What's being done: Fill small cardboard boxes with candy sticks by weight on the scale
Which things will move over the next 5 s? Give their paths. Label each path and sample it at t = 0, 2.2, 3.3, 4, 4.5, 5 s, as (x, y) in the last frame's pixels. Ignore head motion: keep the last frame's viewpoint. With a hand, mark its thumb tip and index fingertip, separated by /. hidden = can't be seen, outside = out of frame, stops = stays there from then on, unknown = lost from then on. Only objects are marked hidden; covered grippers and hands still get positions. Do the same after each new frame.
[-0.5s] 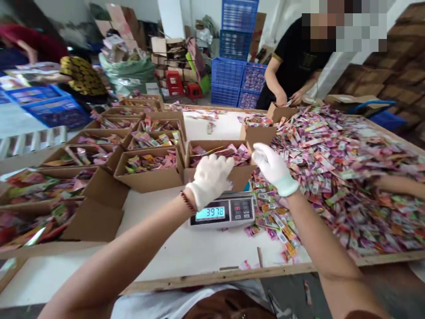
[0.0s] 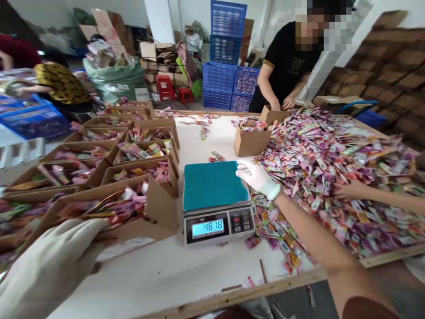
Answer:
cardboard box of candy sticks: (110, 215) (147, 154) stops
cardboard box of candy sticks: (252, 139) (252, 139) (252, 139) (252, 139) (222, 164) (132, 176)
cardboard box of candy sticks: (274, 115) (274, 115) (274, 115) (274, 115) (274, 115) (253, 142)
candy stick: hidden hidden hidden (215, 162) (286, 163) hidden
left hand: (108, 234)/(112, 227) (167, 275)/(161, 266) (163, 276)/(158, 267) (164, 275)/(162, 266) (207, 187)/(212, 171) (119, 192)/(118, 192)
right hand: (236, 171)/(236, 161) (270, 205)/(268, 205) (300, 159)/(300, 143) (197, 158)/(210, 150) (298, 148)/(297, 146) (259, 142)/(262, 132)

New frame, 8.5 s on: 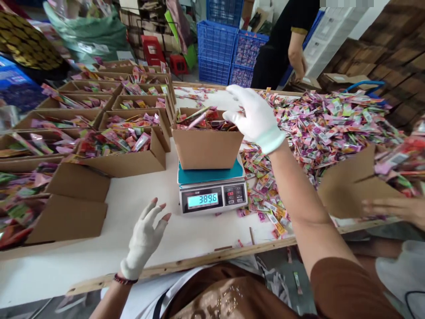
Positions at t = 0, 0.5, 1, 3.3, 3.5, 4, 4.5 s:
cardboard box of candy sticks: (208, 138) (208, 138) (208, 138) hidden (122, 172) (122, 177) (110, 174)
cardboard box of candy sticks: (355, 184) (355, 184) (355, 184) (249, 139) (205, 144) stops
pink candy stick: (246, 142) (212, 115) (212, 115) hidden hidden hidden hidden
handful of candy sticks: hidden hidden hidden (254, 116) (203, 124) stops
left hand: (168, 215)/(165, 208) (155, 158)/(157, 145) (221, 112)/(213, 107) unknown

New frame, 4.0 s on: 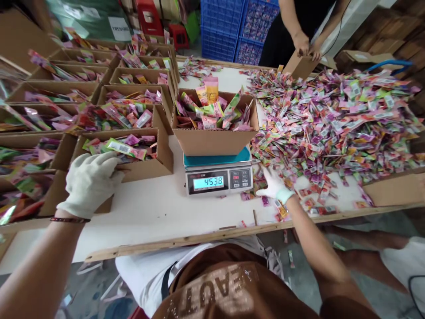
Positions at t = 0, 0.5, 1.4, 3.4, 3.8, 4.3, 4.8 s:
cardboard box of candy sticks: (126, 154) (113, 146) stops
cardboard box of candy sticks: (214, 124) (214, 124) (218, 124) (213, 121) (218, 118) (167, 144) (111, 173)
cardboard box of candy sticks: hidden hidden hidden hidden (273, 95) (268, 103) (248, 112)
handful of candy sticks: (212, 102) (212, 102) (295, 48) hidden hidden hidden hidden
left hand: (123, 170)/(121, 168) (144, 169)/(142, 156) (208, 129)/(174, 65) (151, 177)/(159, 174) (217, 133)/(217, 115) unknown
right hand: (251, 182)/(252, 160) (262, 156)/(261, 141) (288, 63)/(294, 41) (259, 108)/(254, 113) (315, 82)/(296, 95) (275, 118)/(281, 106) unknown

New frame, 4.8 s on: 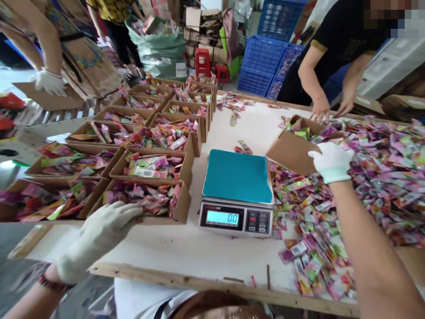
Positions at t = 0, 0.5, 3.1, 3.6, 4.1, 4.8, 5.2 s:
cardboard box of candy sticks: (143, 201) (136, 229) stops
cardboard box of candy sticks: (278, 156) (249, 167) stops
left hand: (135, 214)/(144, 213) (136, 218)/(142, 201) (214, 204)/(204, 163) (179, 201)/(168, 174) (176, 204)/(170, 179) (157, 229)/(157, 207) (156, 231)/(157, 212)

